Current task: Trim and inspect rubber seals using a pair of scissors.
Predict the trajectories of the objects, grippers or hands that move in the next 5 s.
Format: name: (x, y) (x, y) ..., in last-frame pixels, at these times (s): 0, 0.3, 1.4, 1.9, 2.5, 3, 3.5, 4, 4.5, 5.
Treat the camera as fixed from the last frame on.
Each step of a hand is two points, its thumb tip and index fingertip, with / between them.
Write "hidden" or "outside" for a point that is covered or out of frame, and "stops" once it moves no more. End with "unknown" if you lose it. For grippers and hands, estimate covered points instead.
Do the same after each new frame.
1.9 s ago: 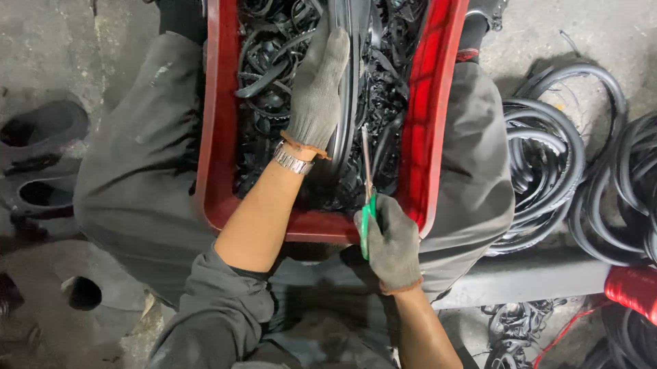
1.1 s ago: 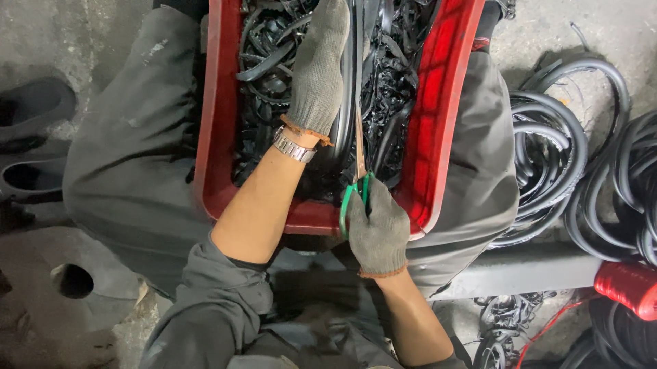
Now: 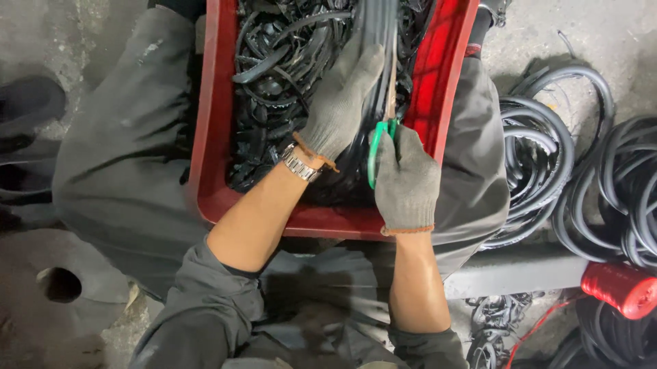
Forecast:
green-handled scissors: (389, 118) (396, 161) (362, 196) (360, 174) (379, 133) (400, 100) (401, 141) (410, 167) (365, 172) (360, 173)
black rubber ring seal: (378, 62) (396, 85) (366, 82) (356, 79) (371, 75) (383, 82) (393, 92) (410, 82) (364, 71) (362, 68)
left hand: (376, 51)/(376, 27) (396, 45)/(393, 42) (363, 60)/(349, 19) (351, 50)/(336, 7) (368, 62)/(349, 16) (380, 81)/(370, 37) outside (422, 37)/(422, 20) (355, 27)/outside (351, 24)/outside
right hand: (385, 134)/(388, 131) (389, 168)/(382, 165) (357, 215)/(363, 202) (352, 193)/(362, 185) (372, 149)/(378, 156) (395, 118)/(396, 112) (367, 171)/(379, 155) (392, 185)/(390, 173) (361, 191)/(371, 172) (352, 192)/(369, 175)

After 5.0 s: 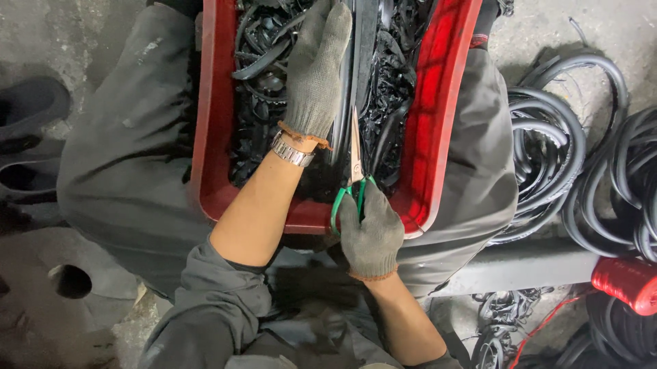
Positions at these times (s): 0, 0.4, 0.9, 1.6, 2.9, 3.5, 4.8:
green-handled scissors: (356, 174) (358, 167) (360, 154) (385, 119) (379, 171) (378, 174) (343, 174)
black rubber ring seal: (355, 67) (358, 63) (359, 58) (376, 62) (379, 52) (392, 70) (331, 73)
left hand: (342, 22)/outside (341, 23)/outside (347, 25)/outside (371, 44)/(377, 15) outside (390, 31)/(379, 63) (314, 13)/outside
right hand: (348, 194)/(365, 176) (351, 185)/(364, 172) (353, 174)/(362, 164) (377, 137)/(384, 132) (365, 187)/(360, 180) (373, 186)/(365, 181) (338, 197)/(347, 180)

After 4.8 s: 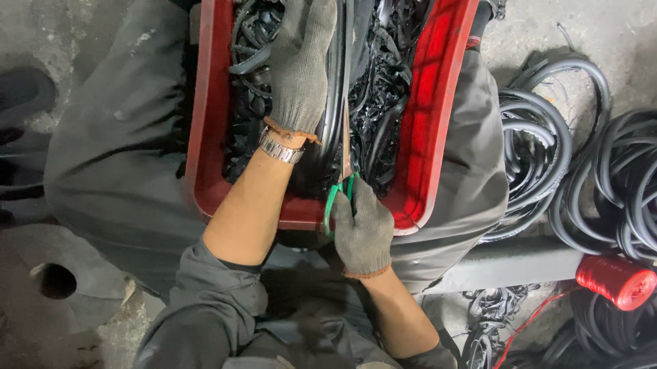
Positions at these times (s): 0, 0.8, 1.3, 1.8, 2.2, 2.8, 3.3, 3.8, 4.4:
green-handled scissors: (346, 172) (361, 144) (401, 98) (387, 138) (389, 149) (381, 154) (390, 162) (375, 165) (367, 147)
black rubber ring seal: (338, 72) (356, 64) (389, 55) (391, 63) (403, 73) (383, 33) (393, 52) (367, 40) (368, 33)
left hand: (326, 11)/outside (347, 24)/outside (381, 54)/(368, 4) (372, 79)/(373, 69) outside outside outside outside outside
right hand: (340, 195)/(349, 178) (357, 166)/(362, 156) (399, 119)/(402, 114) (348, 164)/(363, 146) (365, 172)/(368, 158) (374, 172)/(371, 164) (380, 177)/(380, 161) (370, 178)/(367, 168) (363, 164)/(373, 149)

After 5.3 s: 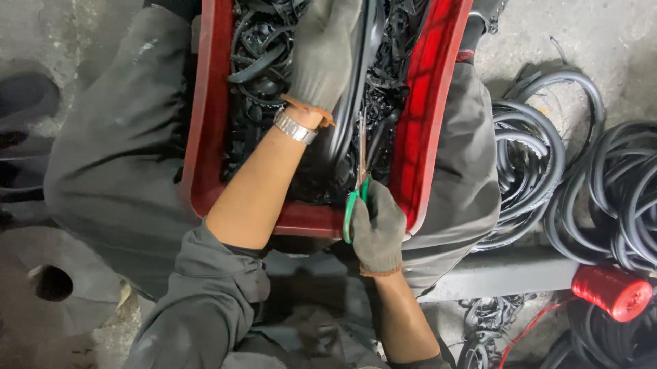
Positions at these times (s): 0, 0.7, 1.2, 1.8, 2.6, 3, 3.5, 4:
green-handled scissors: (362, 179) (349, 169) (350, 161) (379, 122) (375, 167) (380, 120) (366, 126) (366, 126)
black rubber ring seal: (354, 72) (344, 71) (344, 74) (376, 61) (374, 75) (303, 80) (262, 156) (379, 54)
left hand: outside (328, 3)/(331, 32) (328, 4)/(330, 37) (365, 33)/outside (363, 86)/(359, 8) (301, 89)/(288, 12) outside/(88, 115) (222, 78)/(183, 28)
right hand: (361, 197)/(366, 182) (344, 188)/(352, 178) (346, 180)/(353, 169) (374, 138)/(378, 137) (375, 181)/(371, 178) (370, 144)/(387, 136) (324, 124)/(329, 106) (469, 137)/(457, 122)

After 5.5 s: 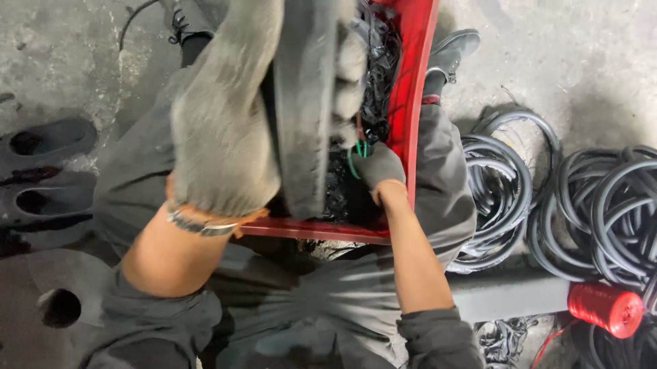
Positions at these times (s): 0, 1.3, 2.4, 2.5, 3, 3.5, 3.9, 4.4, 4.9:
green-handled scissors: (360, 139) (386, 222) (387, 195) (388, 195) (382, 205) (383, 183) (380, 212) (384, 181) (392, 160)
black rubber ring seal: (306, 92) (381, 121) (375, 123) (375, 123) (368, 124) (368, 123) (365, 123) (374, 119) (379, 112)
left hand: (314, 65)/outside (381, 64)/(403, 82) (372, 73)/(393, 93) (371, 72)/(392, 92) (361, 74)/(384, 87) (361, 73)/(383, 93) (356, 70)/(380, 89) (364, 79)/(387, 92) (369, 91)/(396, 105)
right hand: (360, 159)/(377, 156) (379, 237)/(399, 220) (381, 211)/(397, 200) (382, 210)/(395, 199) (376, 218)/(392, 205) (378, 198)/(393, 183) (375, 227)/(393, 210) (376, 196)/(388, 188) (385, 176)/(401, 166)

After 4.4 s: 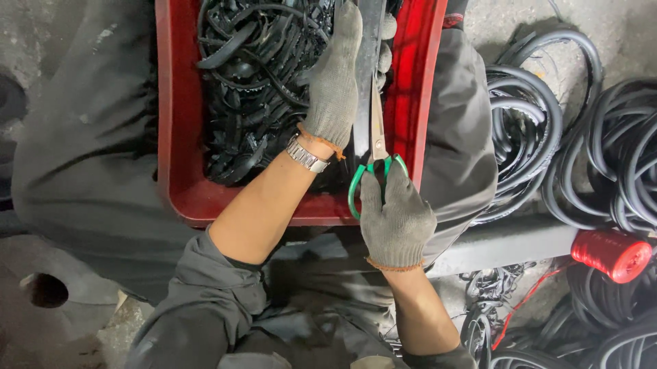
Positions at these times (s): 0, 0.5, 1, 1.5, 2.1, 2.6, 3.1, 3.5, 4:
green-handled scissors: (378, 149) (390, 122) (382, 137) (394, 172) (360, 149) (368, 128) (370, 117) (376, 107) (390, 89)
black rubber ring seal: (366, 67) (375, 53) (357, 59) (431, 22) (338, 45) (354, 43) (356, 46) (362, 42) (374, 41)
left hand: (352, 2)/(388, 21) (360, 20)/(400, 40) outside outside outside outside/(367, 3) outside outside/(378, 2) (357, 25)/(366, 10)
right hand: (367, 173)/(382, 161) (379, 148)/(401, 134) (377, 164)/(389, 153) (388, 198)/(402, 173) (350, 175)/(376, 149) (357, 150)/(380, 135) (360, 141)/(379, 127) (366, 132)/(383, 120) (381, 111)/(401, 98)

